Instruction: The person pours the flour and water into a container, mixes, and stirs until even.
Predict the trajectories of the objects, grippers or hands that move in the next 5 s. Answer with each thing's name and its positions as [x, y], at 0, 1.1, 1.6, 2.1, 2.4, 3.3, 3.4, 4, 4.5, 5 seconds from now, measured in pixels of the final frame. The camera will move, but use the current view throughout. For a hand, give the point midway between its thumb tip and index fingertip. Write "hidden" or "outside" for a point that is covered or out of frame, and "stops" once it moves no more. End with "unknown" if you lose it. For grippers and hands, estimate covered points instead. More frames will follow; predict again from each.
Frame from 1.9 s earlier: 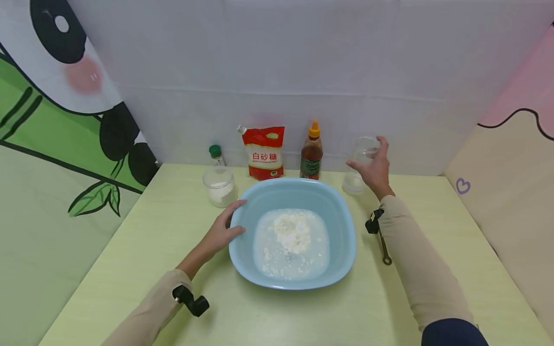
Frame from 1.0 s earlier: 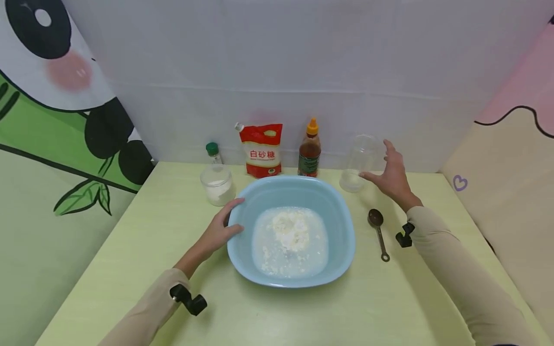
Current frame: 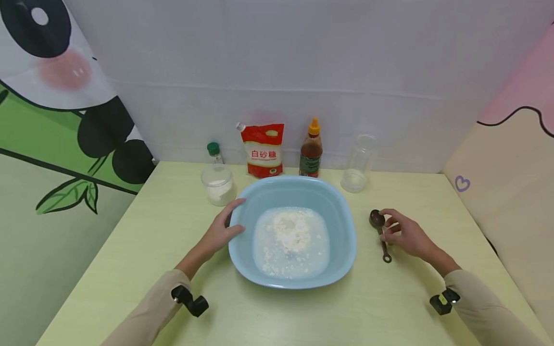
brown measuring spoon: [380, 232] [380, 232] [377, 212] [348, 201] [329, 207] [301, 222] [301, 222] [297, 226] [295, 225] [303, 216]
right hand: [371, 224] [368, 237] [369, 217] [344, 208] [327, 213] [301, 222] [300, 222] [294, 227] [292, 225] [301, 217]

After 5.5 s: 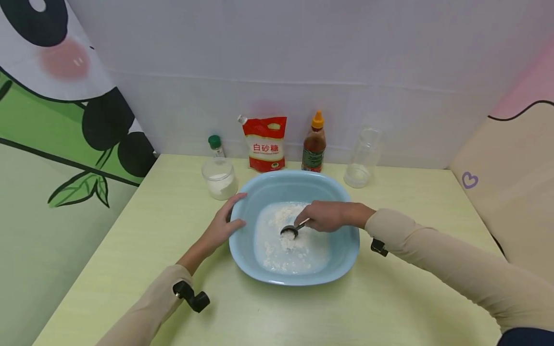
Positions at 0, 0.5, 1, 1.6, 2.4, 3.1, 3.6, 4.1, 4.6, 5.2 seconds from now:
brown measuring spoon: [297, 228] [306, 212] [301, 216] [309, 245] [295, 235] [300, 247] [308, 214] [298, 222] [295, 255] [300, 238]
right hand: [292, 225] [304, 217] [300, 218] [308, 237] [297, 232] [298, 235] [305, 213] [297, 221] [291, 245] [295, 233]

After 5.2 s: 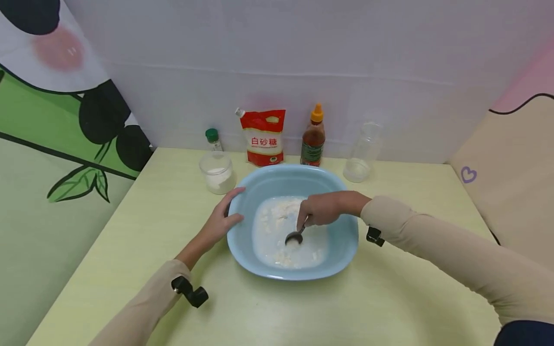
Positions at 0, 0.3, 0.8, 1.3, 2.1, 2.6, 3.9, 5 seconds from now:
brown measuring spoon: [299, 233] [291, 220] [294, 244] [283, 201] [281, 201] [279, 223] [297, 195] [288, 221]
right hand: [293, 228] [288, 216] [289, 234] [280, 199] [278, 199] [276, 216] [292, 195] [285, 213]

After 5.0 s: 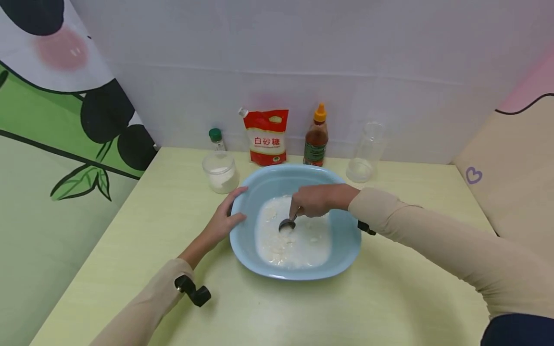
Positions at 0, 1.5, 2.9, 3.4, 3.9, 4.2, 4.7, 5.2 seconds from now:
brown measuring spoon: [291, 222] [315, 208] [324, 204] [293, 221] [292, 250] [282, 213] [281, 245] [287, 227]
right hand: [288, 214] [309, 206] [317, 203] [290, 217] [285, 238] [279, 212] [277, 236] [284, 223]

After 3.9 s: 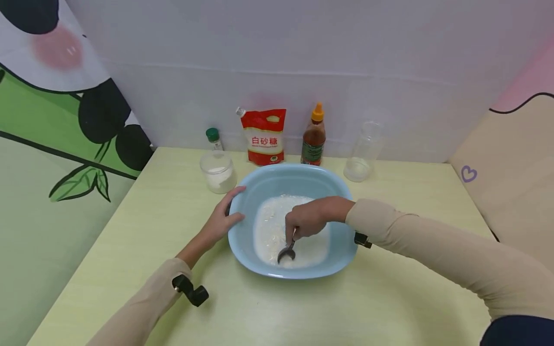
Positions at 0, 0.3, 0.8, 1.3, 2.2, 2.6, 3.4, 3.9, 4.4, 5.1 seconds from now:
brown measuring spoon: [290, 249] [280, 213] [280, 245] [285, 226] [288, 236] [269, 221] [263, 228] [315, 206] [273, 234] [294, 236]
right hand: [283, 237] [277, 212] [275, 236] [282, 222] [282, 228] [269, 219] [262, 222] [306, 204] [271, 227] [287, 224]

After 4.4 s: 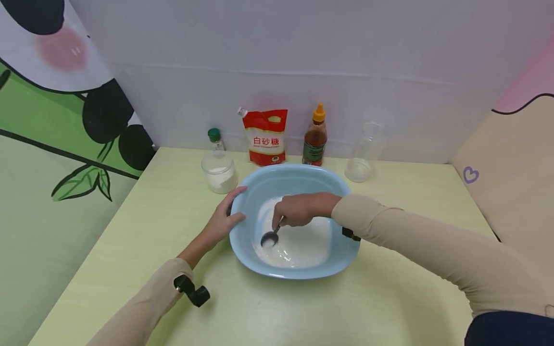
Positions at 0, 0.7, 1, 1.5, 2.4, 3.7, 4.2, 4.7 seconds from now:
brown measuring spoon: [274, 234] [295, 236] [275, 208] [278, 232] [282, 237] [307, 196] [290, 211] [303, 221]
right hand: [272, 227] [288, 224] [274, 207] [275, 225] [279, 228] [299, 198] [286, 208] [298, 215]

